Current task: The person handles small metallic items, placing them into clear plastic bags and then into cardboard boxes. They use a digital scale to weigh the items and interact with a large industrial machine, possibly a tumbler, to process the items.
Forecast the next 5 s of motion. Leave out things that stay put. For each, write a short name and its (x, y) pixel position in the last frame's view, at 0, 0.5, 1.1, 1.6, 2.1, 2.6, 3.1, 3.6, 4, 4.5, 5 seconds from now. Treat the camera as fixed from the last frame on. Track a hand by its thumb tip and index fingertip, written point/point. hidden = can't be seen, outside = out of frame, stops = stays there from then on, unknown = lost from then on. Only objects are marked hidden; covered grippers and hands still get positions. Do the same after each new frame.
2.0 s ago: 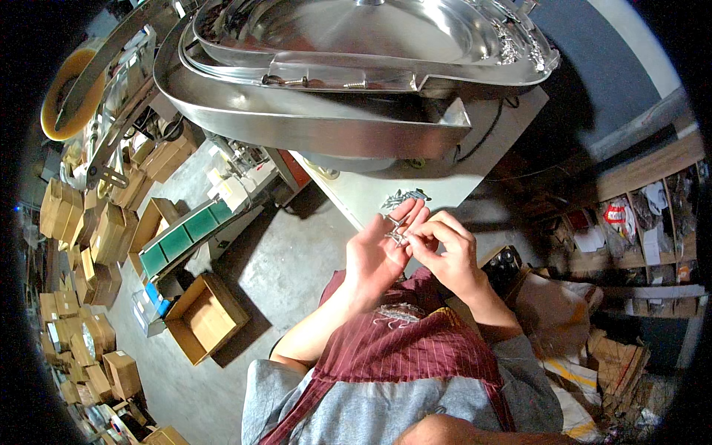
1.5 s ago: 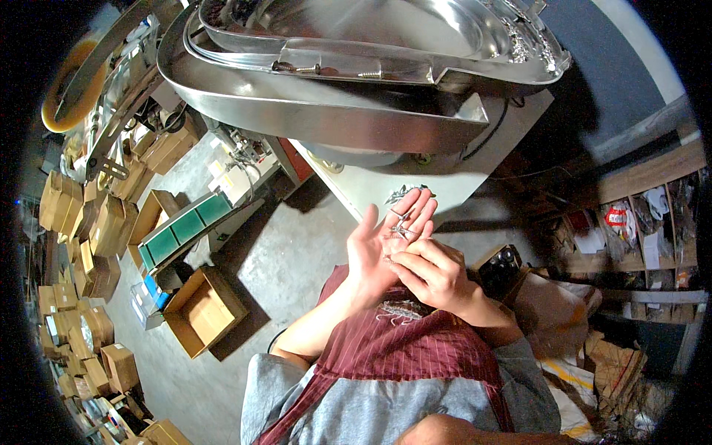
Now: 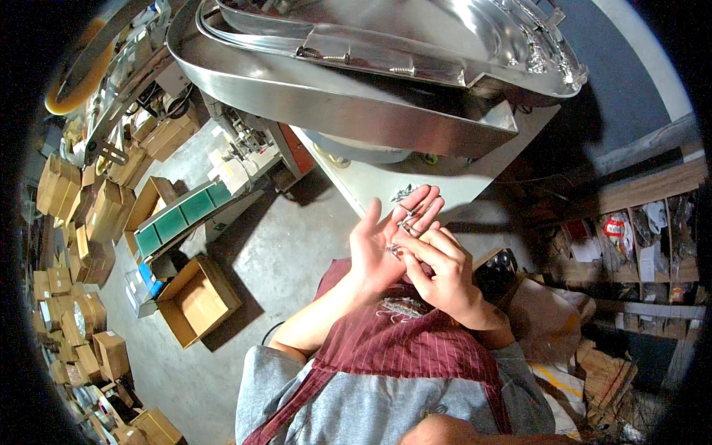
handful of small silver screws: (405, 227) (405, 226) (402, 243) (401, 251) (389, 245) (398, 241) (401, 242) (403, 240) (404, 239) (401, 238) (398, 236)
left hand: (375, 196)/(426, 189) (377, 195)/(428, 191) (382, 202)/(431, 199) (387, 210)/(427, 208) (374, 209)/(413, 206) (372, 208)/(416, 205) (361, 202)/(422, 199) unknown
right hand: (411, 252)/(405, 238) (422, 245)/(415, 228) (424, 239)/(423, 228) (436, 221)/(439, 216) (440, 192)/(441, 187) (434, 229)/(433, 218) (402, 286)/(396, 266) (401, 279)/(399, 256) (421, 258)/(418, 237) (412, 262)/(408, 242) (408, 258)/(405, 234)

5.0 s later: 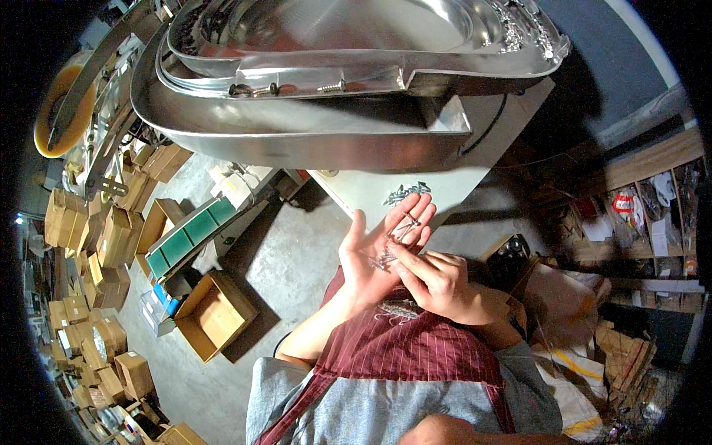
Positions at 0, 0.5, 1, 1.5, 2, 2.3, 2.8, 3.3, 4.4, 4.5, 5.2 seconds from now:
handful of small silver screws: (393, 241) (384, 248) (376, 253) (382, 252) (385, 252) (390, 253) (380, 258) (368, 255) (386, 258) stops
left hand: (354, 205)/(417, 197) (353, 209)/(404, 198) (358, 219)/(390, 210) (371, 220)/(400, 212) (380, 225)/(404, 218) (387, 229)/(408, 218) (379, 235)/(399, 223) (365, 230)/(389, 222) (382, 233)/(405, 227) stops
right hand: (404, 262)/(398, 239) (424, 239)/(419, 217) (428, 191)/(429, 185) (427, 207)/(427, 197) (438, 198)/(435, 192) (430, 215)/(434, 206) (409, 212)/(413, 187) (420, 194)/(418, 182) (433, 174)/(429, 184) (433, 174)/(428, 184) (436, 183)/(437, 177)

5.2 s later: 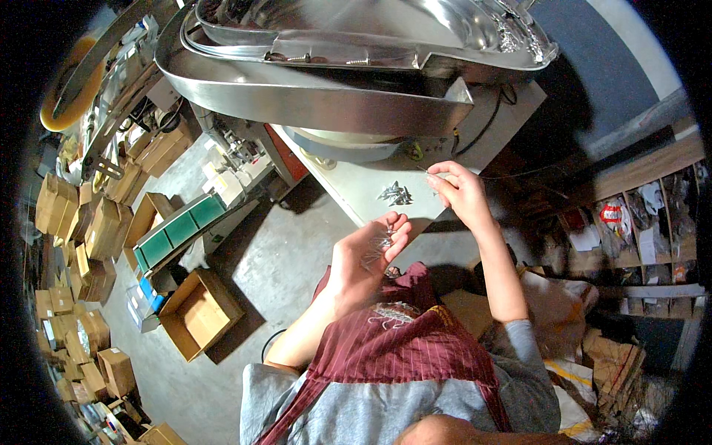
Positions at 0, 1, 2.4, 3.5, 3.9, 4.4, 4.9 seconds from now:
handful of small silver screws: (377, 250) (375, 247) (373, 253) (365, 243) (358, 258) (372, 263) (368, 252)
small pile of gray screws: (395, 195) (395, 194) (408, 193) (410, 187) (409, 187) (406, 186) (399, 184)
left hand: (375, 223)/(395, 218) (370, 222)/(395, 218) (372, 228)/(391, 225) (359, 220)/(382, 215) (353, 235)/(376, 229) (366, 240)/(388, 236) (362, 231)/(384, 227)
right hand: (429, 180)/(429, 175) (409, 200)/(414, 189) (416, 183)/(413, 178) (430, 192)/(433, 189) (412, 214)/(415, 211) (415, 191)/(415, 182) (408, 204)/(405, 197)

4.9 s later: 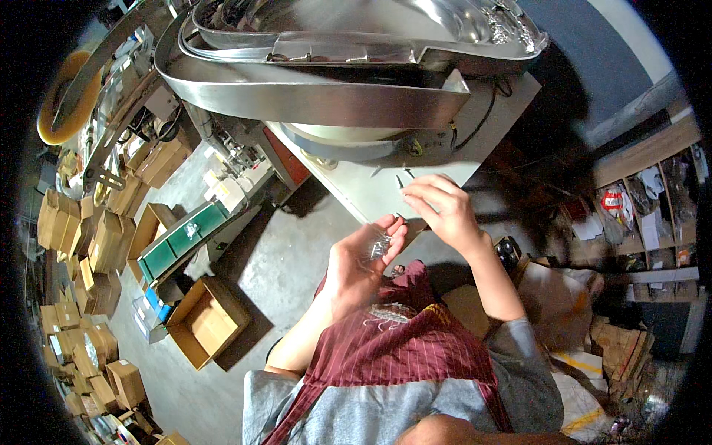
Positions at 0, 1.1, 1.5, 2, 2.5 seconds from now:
handful of small silver screws: (376, 249) (364, 249) (363, 248) (367, 245) (355, 244)
left hand: (369, 228)/(390, 224) (356, 228)/(378, 222) (356, 226)/(375, 219) (355, 224)/(378, 219) (343, 224)/(362, 217)
right hand: (414, 199)/(410, 192) (408, 186)/(419, 187) (401, 205)/(408, 204) (395, 184)/(398, 183) (384, 186)/(379, 175)

